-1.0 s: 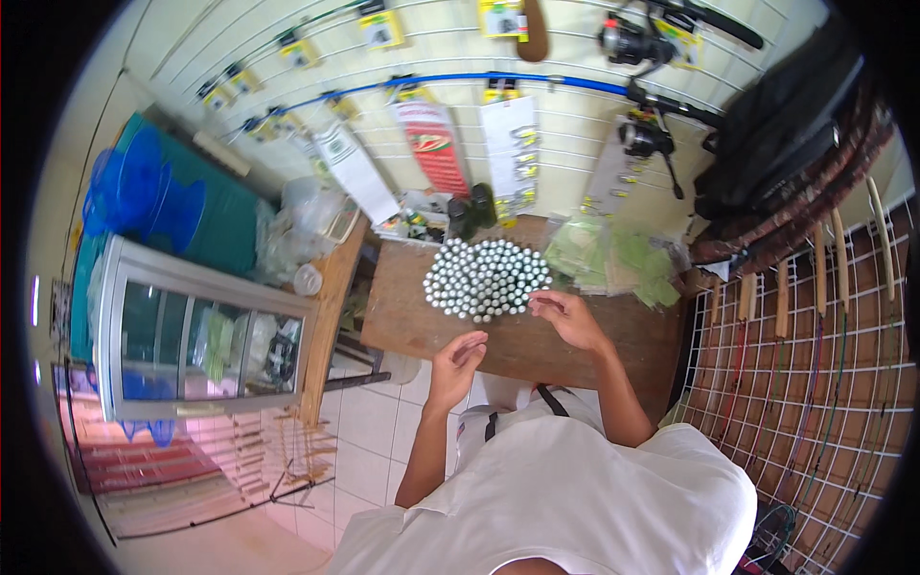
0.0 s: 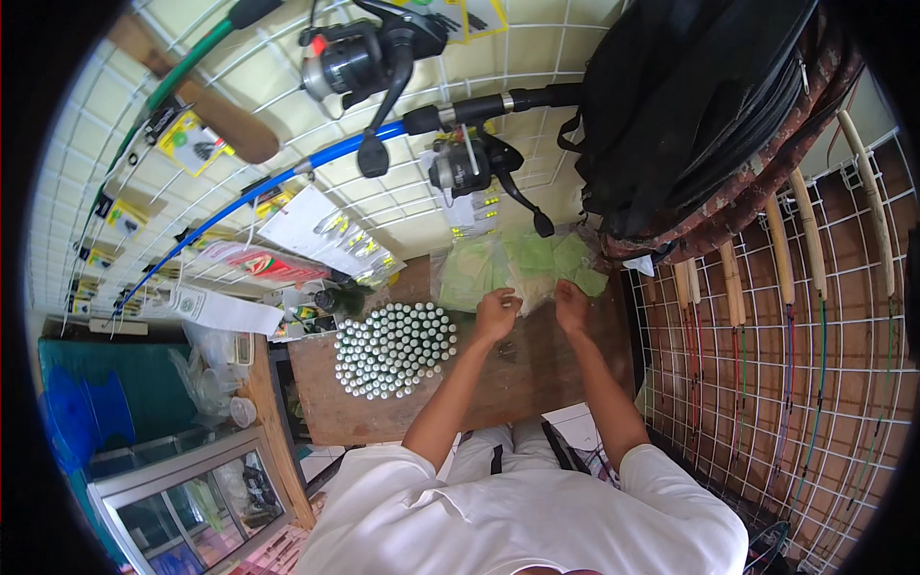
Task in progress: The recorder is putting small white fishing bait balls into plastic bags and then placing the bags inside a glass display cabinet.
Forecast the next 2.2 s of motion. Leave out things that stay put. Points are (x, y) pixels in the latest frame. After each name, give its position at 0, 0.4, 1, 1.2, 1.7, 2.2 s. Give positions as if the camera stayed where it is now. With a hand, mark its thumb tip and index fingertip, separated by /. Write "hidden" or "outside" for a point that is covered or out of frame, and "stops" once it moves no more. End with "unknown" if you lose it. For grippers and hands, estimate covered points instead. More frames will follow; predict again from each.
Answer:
clear plastic bag of pale bait: (533, 289) (532, 286) (525, 300) (524, 309) (504, 318) (445, 341)
left hand: (522, 303)/(515, 292) (524, 288)/(513, 279) (521, 313)/(504, 304) (512, 317)/(508, 312) (493, 337)/(498, 334) (438, 358)/(443, 374)
right hand: (556, 291)/(561, 284) (543, 285)/(557, 274) (533, 306)/(536, 306) (533, 311)/(531, 307) (509, 339)/(504, 327) (451, 358)/(451, 347)

